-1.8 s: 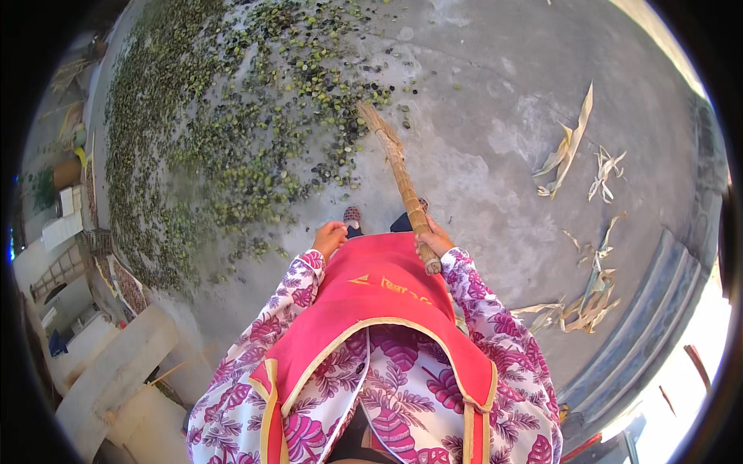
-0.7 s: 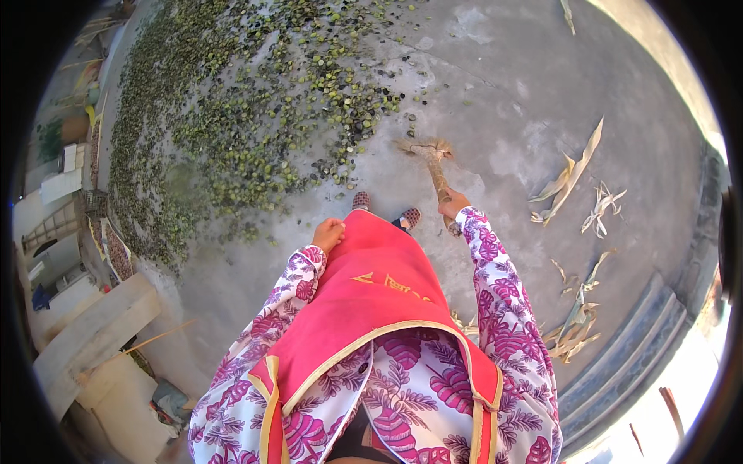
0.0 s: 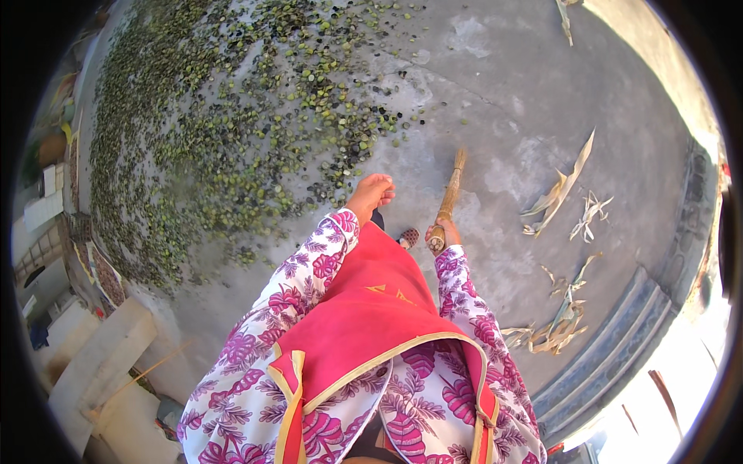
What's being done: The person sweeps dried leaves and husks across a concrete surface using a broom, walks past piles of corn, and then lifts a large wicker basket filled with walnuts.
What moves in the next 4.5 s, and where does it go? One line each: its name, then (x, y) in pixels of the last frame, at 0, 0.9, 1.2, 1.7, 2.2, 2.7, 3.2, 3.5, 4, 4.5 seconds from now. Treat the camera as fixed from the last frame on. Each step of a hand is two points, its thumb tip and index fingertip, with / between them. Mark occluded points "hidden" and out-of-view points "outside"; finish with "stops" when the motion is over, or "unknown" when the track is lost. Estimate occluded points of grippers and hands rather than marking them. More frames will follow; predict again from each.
straw broom: (450, 195) (487, 153) (435, 115) (514, 167) (459, 115) (478, 131) (501, 209) (489, 295) (496, 296) (503, 344)
left hand: (388, 180)/(390, 180) (351, 158)/(352, 160) (384, 166)/(383, 165) (428, 153)/(425, 155) (429, 119)/(427, 121) (416, 111)/(411, 113) (633, 206)/(629, 210) unknown
right hand: (438, 219)/(440, 218) (469, 166)/(470, 165) (446, 157)/(445, 145) (499, 198)/(502, 189) (460, 171)/(468, 162) (466, 157)/(469, 148) (472, 227)/(476, 222) (467, 297)/(465, 295) (489, 286)/(485, 284) (487, 349)/(478, 345)

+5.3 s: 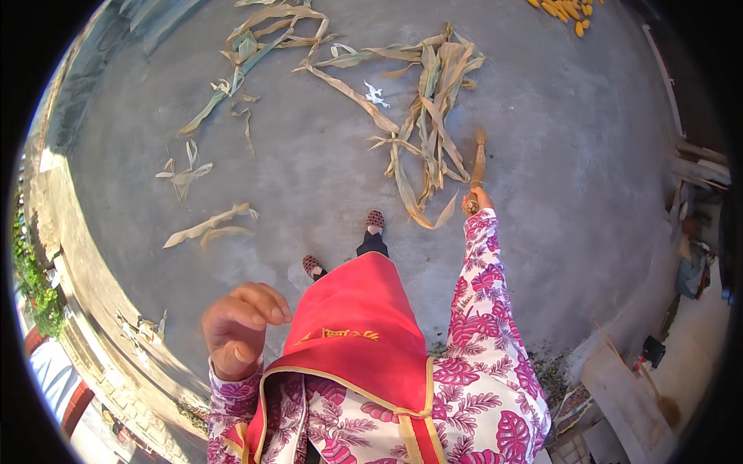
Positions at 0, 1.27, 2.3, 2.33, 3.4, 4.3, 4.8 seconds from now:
straw broom: (477, 172) (434, 186) (487, 122) (497, 122) (441, 32) (460, 31) (574, 76)
small scrap of corn husk: hidden (475, 82) (475, 82) (475, 80) hidden (347, 65) (347, 65)
left hand: (243, 362)/(262, 327) (277, 233)/(285, 228) (355, 157)/(362, 155) (367, 153)/(373, 152) (440, 36)/(443, 40) (516, 12)/(515, 16) (541, 17)/(541, 22)
right hand: (471, 188)/(470, 191) (417, 229)/(423, 223) (474, 157)/(476, 153) (484, 152)/(485, 150) (468, 75)/(467, 71) (514, 78)/(499, 71) (570, 90)/(571, 92)

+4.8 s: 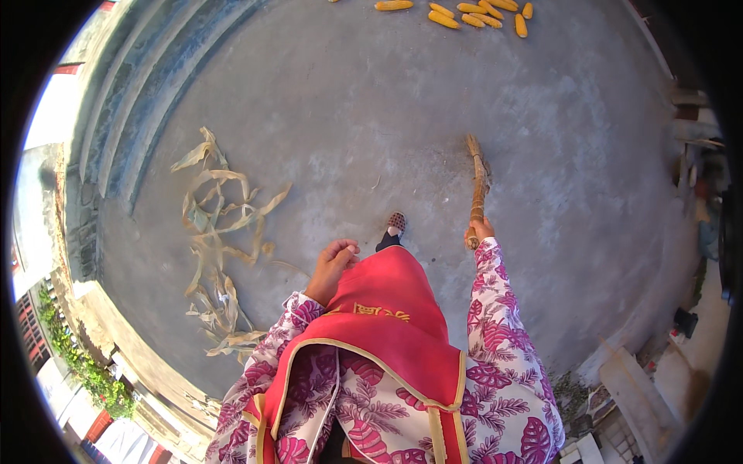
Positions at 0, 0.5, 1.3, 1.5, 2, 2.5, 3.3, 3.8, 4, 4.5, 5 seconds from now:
straw broom: (479, 189) (352, 209) (458, 121) (400, 125) (491, 82) (517, 48) (506, 93) (470, 98) (407, 113) (448, 66) (370, 106)
left hand: (350, 250)/(356, 247) (370, 222)/(376, 221) (310, 146)/(316, 147) (317, 130)/(323, 131) (420, 86)/(423, 91) (433, 66)/(435, 70) (428, 71)/(431, 74) (415, 84)/(419, 87) (401, 88)/(405, 90) (373, 98)/(378, 100) (349, 117)/(354, 119)
right hand: (470, 222)/(475, 219) (388, 248)/(387, 232) (448, 152)/(454, 148) (416, 176)/(425, 161) (502, 118)/(506, 113) (528, 83)/(532, 73) (548, 139)/(544, 122) (481, 136)/(483, 129) (447, 144)/(435, 135) (473, 102)/(472, 98) (401, 140)/(402, 128)

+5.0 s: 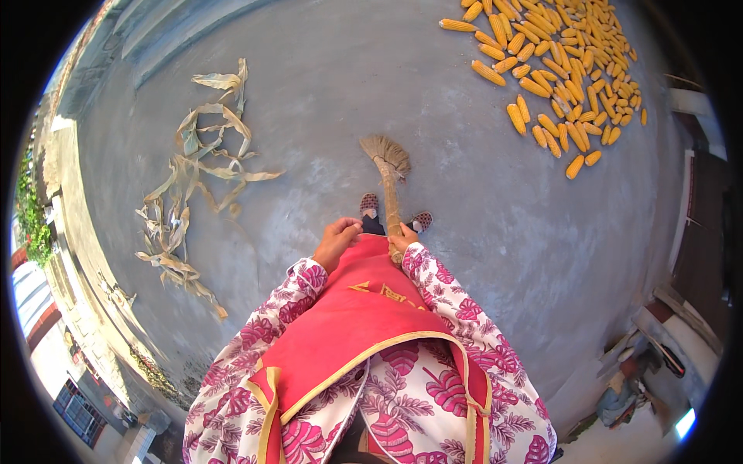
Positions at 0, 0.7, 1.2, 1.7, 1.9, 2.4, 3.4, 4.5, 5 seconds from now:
straw broom: (389, 186) (374, 158) (304, 135) (361, 97) (318, 104) (316, 63) outside (280, 12) (180, 56)
left hand: (357, 226)/(361, 225) (330, 217)/(335, 216) (305, 202)/(310, 201) (335, 151)/(340, 152) (329, 144)/(333, 144) (281, 130)/(287, 131) (275, 91)/(278, 96) (236, 90)/(241, 91) (202, 76)/(213, 82)
right hand: (391, 237)/(400, 222) (366, 192)/(385, 180) (334, 170)/(344, 154) (364, 133)/(374, 122) (356, 114)/(358, 110) (358, 93)/(360, 78) outside (285, 27)/(290, 25) (239, 23)/(229, 24)

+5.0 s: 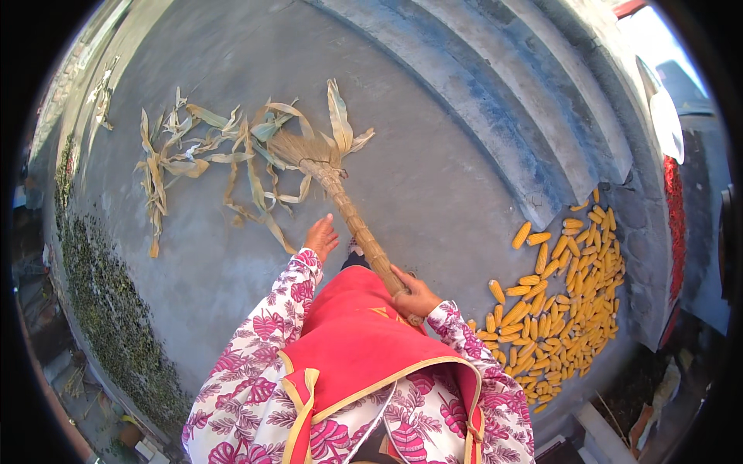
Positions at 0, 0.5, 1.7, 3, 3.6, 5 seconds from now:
straw broom: (338, 195) (373, 169) (425, 207) (465, 250) (472, 292) (438, 351)
left hand: (329, 218)/(330, 220) (387, 199)/(388, 197) (247, 112)/(268, 108) (240, 127)/(228, 110) (344, 171)/(341, 173) (496, 241)/(489, 239)
right hand: (396, 297)/(395, 263) (433, 304)/(447, 274) (453, 336)/(463, 313) (445, 342)/(452, 325) (449, 341)/(453, 326) (423, 358)/(418, 355)

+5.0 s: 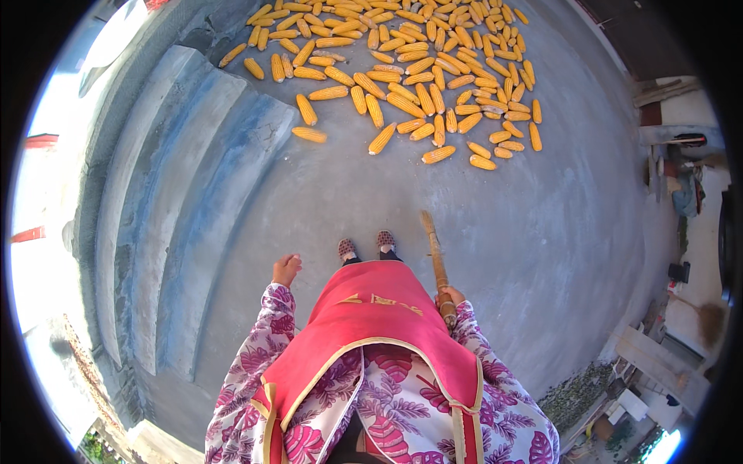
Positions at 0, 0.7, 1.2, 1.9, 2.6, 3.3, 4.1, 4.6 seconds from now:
straw broom: (438, 264) (471, 248) (497, 215) (489, 199) (542, 220) (562, 216) (568, 176) (591, 221)
left hand: (297, 257)/(299, 257) (323, 263)/(322, 263) (376, 238)/(373, 239) (396, 194)/(391, 197) (454, 163)/(449, 165) (508, 191)/(502, 193) (528, 156)/(524, 158) (545, 166)/(539, 168)
right hand: (442, 288)/(441, 288) (469, 248)/(464, 250) (495, 245)/(490, 242) (486, 215)/(477, 215) (534, 230)/(530, 229) (556, 238)/(553, 235) (572, 196)/(565, 195) (585, 221)/(582, 223)

